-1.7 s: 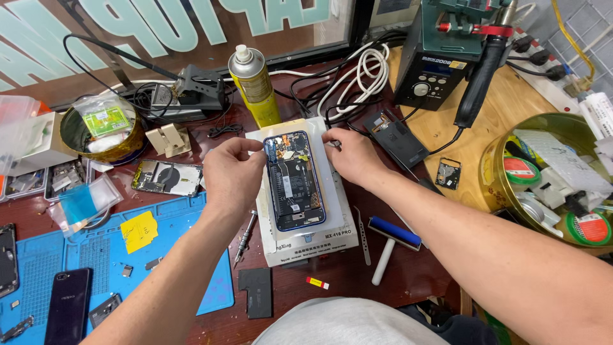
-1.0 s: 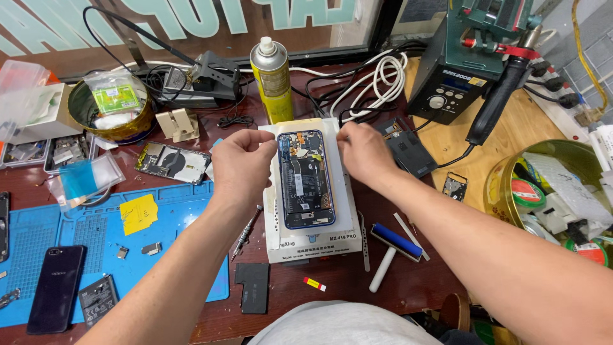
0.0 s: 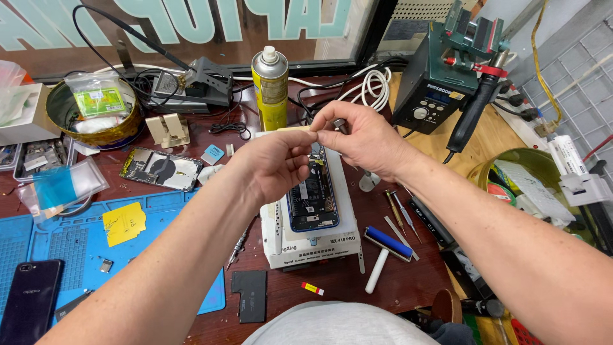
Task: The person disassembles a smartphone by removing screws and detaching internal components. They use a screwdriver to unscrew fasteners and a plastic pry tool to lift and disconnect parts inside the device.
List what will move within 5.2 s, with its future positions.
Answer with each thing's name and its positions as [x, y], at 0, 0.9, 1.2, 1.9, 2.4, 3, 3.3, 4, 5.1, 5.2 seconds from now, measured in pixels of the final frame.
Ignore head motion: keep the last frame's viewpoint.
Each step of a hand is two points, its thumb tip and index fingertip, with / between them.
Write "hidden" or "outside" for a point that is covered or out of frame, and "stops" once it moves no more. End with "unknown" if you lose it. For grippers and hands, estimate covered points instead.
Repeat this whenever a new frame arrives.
silver and black precision screwdriver: [339, 125] [343, 104] [344, 106] [336, 116] [329, 124] [328, 123] [326, 132] [321, 135] stops
left hand: [312, 134]/[308, 137] [299, 141]/[306, 149] [300, 139]/[305, 147] [294, 150]/[320, 144] [293, 159]/[319, 149] [291, 159]/[309, 147] [289, 171]/[306, 153] stops
right hand: [317, 136]/[313, 131] [357, 71]/[352, 74] [356, 73]/[347, 74] [339, 95]/[336, 89] [328, 109]/[324, 100] [325, 123]/[330, 110] [318, 124]/[315, 106] [317, 125]/[315, 113] [317, 125]/[311, 107] [313, 126]/[305, 97]

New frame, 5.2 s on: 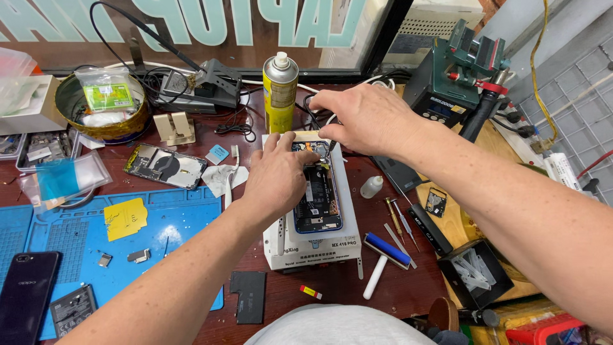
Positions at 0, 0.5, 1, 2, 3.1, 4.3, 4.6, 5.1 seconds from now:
silver and black precision screwdriver: [332, 145] [335, 142] [368, 173] hidden hidden hidden hidden hidden
left hand: [296, 176]/[316, 159] [297, 175]/[318, 158] [295, 168]/[310, 145] [294, 165]/[284, 153] [296, 155]/[289, 147] [308, 153]/[308, 144] [310, 168]/[308, 153] [311, 167]/[306, 151]
right hand: [325, 134]/[319, 105] [333, 132]/[327, 115] [362, 170]/[366, 170] [343, 196]/[340, 195] [312, 147]/[328, 144] [335, 172]/[336, 162] [332, 180]/[329, 165] [333, 178]/[327, 166]

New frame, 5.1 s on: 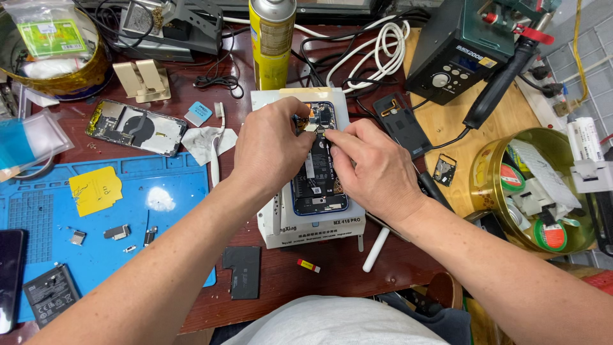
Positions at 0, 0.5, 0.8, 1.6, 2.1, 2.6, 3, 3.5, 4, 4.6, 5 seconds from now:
left hand: [309, 135]/[303, 114] [308, 136]/[310, 122] [308, 138]/[308, 122] [304, 150]/[318, 135] [300, 164]/[320, 141] [300, 162]/[324, 133] [291, 140]/[311, 119] [308, 153]/[320, 126] [331, 177]/[318, 174] [320, 163]/[311, 159] [314, 151]/[317, 139]
right hand: [336, 150]/[329, 135] [332, 154]/[326, 134] [334, 154]/[329, 135] [334, 154]/[327, 136] [337, 132]/[338, 134] [328, 134]/[334, 135] [329, 136]/[335, 137] [331, 148]/[340, 133] [328, 153]/[340, 125] [445, 150]/[462, 147] [424, 173]/[463, 162]

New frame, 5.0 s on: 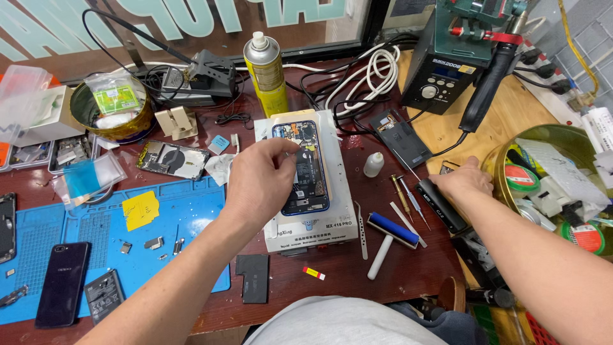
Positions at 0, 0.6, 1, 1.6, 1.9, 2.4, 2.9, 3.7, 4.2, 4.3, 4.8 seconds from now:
black and silver motherboard cover plate: [448, 170] [447, 171] [448, 178] [448, 178] [445, 170] [441, 172] [454, 162] [285, 136] stops
left hand: [291, 160]/[295, 151] [283, 172]/[276, 162] [276, 171]/[275, 164] [283, 165]/[286, 161] [286, 165]/[289, 161] [278, 163]/[281, 161] [269, 158]/[272, 154] [284, 161]/[272, 124] [284, 154]/[274, 121] stops
right hand: [430, 178]/[473, 164] [431, 179]/[469, 169] [449, 150]/[456, 140] [470, 163]/[469, 161] [429, 174]/[469, 170] [430, 184]/[463, 172] [449, 181]/[477, 135] [306, 154]/[272, 104] [304, 149]/[275, 101] [306, 149]/[282, 99] [308, 149]/[288, 98]

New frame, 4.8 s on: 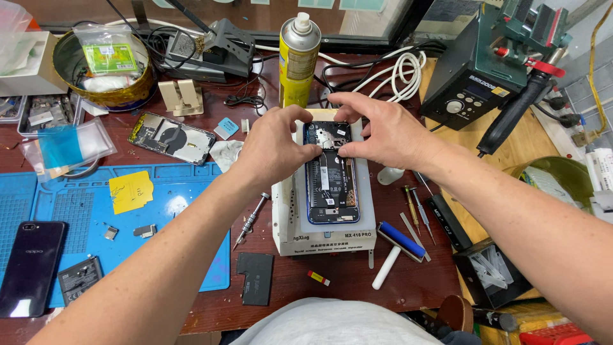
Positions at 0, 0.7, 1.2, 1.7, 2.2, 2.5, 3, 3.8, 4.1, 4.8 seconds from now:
left hand: [318, 153]/[305, 121] [314, 154]/[304, 123] [297, 126]/[291, 116] [305, 125]/[299, 118] [324, 138]/[318, 120] [324, 137]/[319, 122] [322, 139]/[308, 108] [324, 140]/[302, 107] [298, 136]/[296, 118] [305, 141]/[303, 125]
right hand: [343, 154]/[330, 96] [344, 154]/[339, 99] [343, 152]/[339, 99] [343, 152]/[332, 104] [343, 148]/[339, 100] [354, 122]/[354, 102] [348, 121]/[347, 101] [344, 113]/[342, 100] [333, 142]/[332, 116] [326, 146]/[327, 124]

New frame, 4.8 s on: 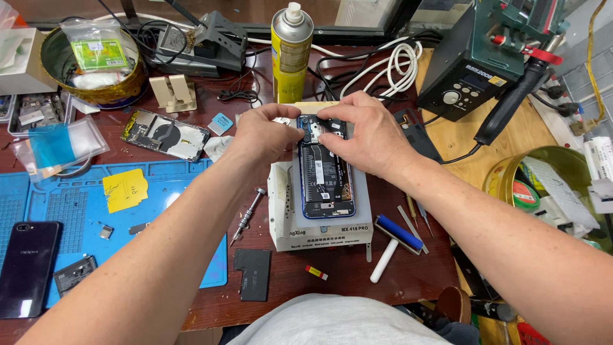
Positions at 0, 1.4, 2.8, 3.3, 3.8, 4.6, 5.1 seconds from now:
black and silver motherboard cover plate: [320, 130] [327, 129] [332, 131] [323, 127] stops
left hand: [300, 134]/[299, 118] [315, 123]/[314, 121] [315, 116]/[329, 89] [317, 99]/[329, 72] [305, 84]/[311, 66] [312, 140]/[306, 113] [313, 139]/[305, 111]
right hand: [322, 139]/[322, 116] [338, 104]/[340, 102] [348, 129]/[345, 91] [354, 121]/[357, 97] [355, 127]/[352, 113] [350, 89]/[345, 81] unknown

